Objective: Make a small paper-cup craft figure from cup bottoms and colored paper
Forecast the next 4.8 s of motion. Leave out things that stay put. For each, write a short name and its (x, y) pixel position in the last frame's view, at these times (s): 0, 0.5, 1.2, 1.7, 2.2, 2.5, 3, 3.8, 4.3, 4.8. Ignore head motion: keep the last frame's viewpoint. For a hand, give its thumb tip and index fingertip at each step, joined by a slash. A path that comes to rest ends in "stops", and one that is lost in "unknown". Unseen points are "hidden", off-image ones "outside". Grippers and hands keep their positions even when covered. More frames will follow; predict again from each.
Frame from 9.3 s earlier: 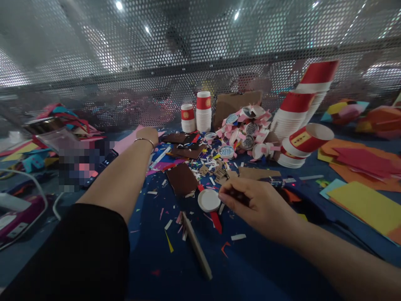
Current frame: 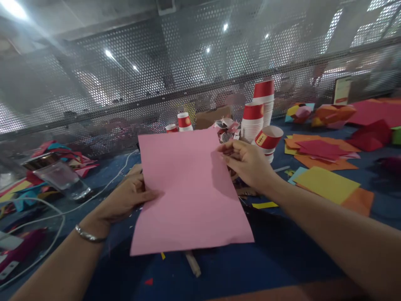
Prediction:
pink paper sheet: (188, 192) (197, 201) (187, 186) (159, 157) (143, 149) (144, 153) (157, 194) (193, 242) (197, 234) (195, 232)
gray pen: (192, 262) (192, 262) (192, 262) (192, 262) (181, 239) (195, 202) hidden hidden hidden hidden
right hand: (220, 156)/(218, 153) (218, 162)/(215, 158) (218, 163)/(216, 162) (212, 173)/(209, 170) (193, 263)/(189, 256) (204, 217)/(199, 212) (228, 221)/(219, 218) (258, 282)/(245, 272) (256, 284)/(246, 280) (248, 292)/(241, 288)

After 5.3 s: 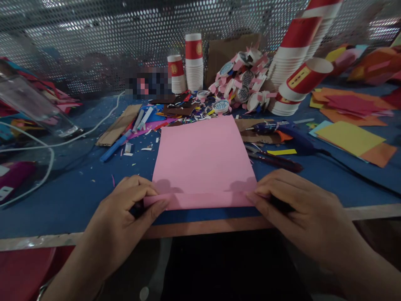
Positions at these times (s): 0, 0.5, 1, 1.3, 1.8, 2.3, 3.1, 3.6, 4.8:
left hand: (165, 197)/(160, 202) (164, 195)/(154, 201) (157, 191)/(155, 177) (156, 191)/(158, 180) (147, 198)/(173, 185) (158, 207)/(205, 199) (171, 224)/(203, 199) unknown
right hand: (255, 194)/(259, 205) (249, 187)/(257, 198) (249, 186)/(253, 195) (248, 186)/(252, 194) (246, 186)/(252, 193) (246, 187)/(252, 192) (226, 214)/(217, 201) (224, 221)/(216, 204) (266, 212)/(256, 202)

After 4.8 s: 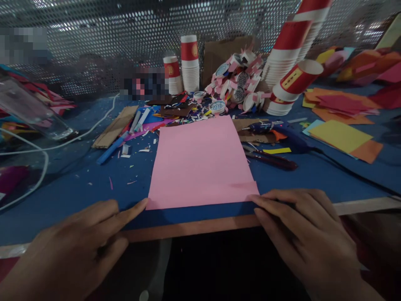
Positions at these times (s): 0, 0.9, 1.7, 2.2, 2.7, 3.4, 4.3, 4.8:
pink paper sheet: (199, 162) hidden (191, 147) (192, 147) (193, 147) (193, 147) (192, 150) (193, 151)
dark-handled snips: (270, 159) (267, 158) (289, 197) (274, 201) (259, 206) (234, 211) (209, 212) (200, 212)
right hand: (264, 210)/(254, 200) (268, 170)/(262, 158) (302, 207)/(297, 206) (289, 206)/(281, 209) (271, 215)/(262, 217) (244, 215)/(238, 216) (219, 218)/(213, 217) (209, 218)/(205, 217)

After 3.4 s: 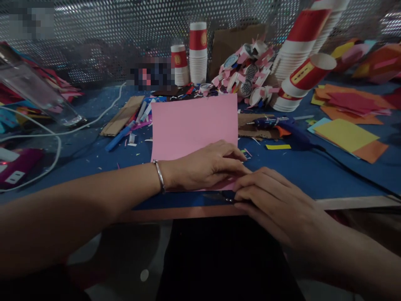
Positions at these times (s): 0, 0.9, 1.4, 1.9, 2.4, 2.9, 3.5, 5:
pink paper sheet: (195, 138) (192, 142) (191, 143) (191, 143) (192, 143) (192, 144) (193, 145) (189, 149)
dark-handled snips: (231, 198) (208, 198) (199, 198) (194, 201) (165, 202) (145, 201) (147, 210) (277, 155)
left hand: (238, 178)/(250, 178) (214, 185)/(234, 178) (201, 179)/(222, 169) (200, 180)/(218, 168) (195, 186)/(217, 169) (202, 180)/(218, 169) (201, 179)/(218, 169) (172, 139)/(169, 120)
right hand: (240, 202)/(235, 203) (217, 204)/(211, 203) (208, 203)/(204, 203) (206, 204)/(197, 205) (179, 206)/(172, 207) (157, 206)/(151, 210) (159, 215)/(155, 217) (225, 182)/(219, 178)

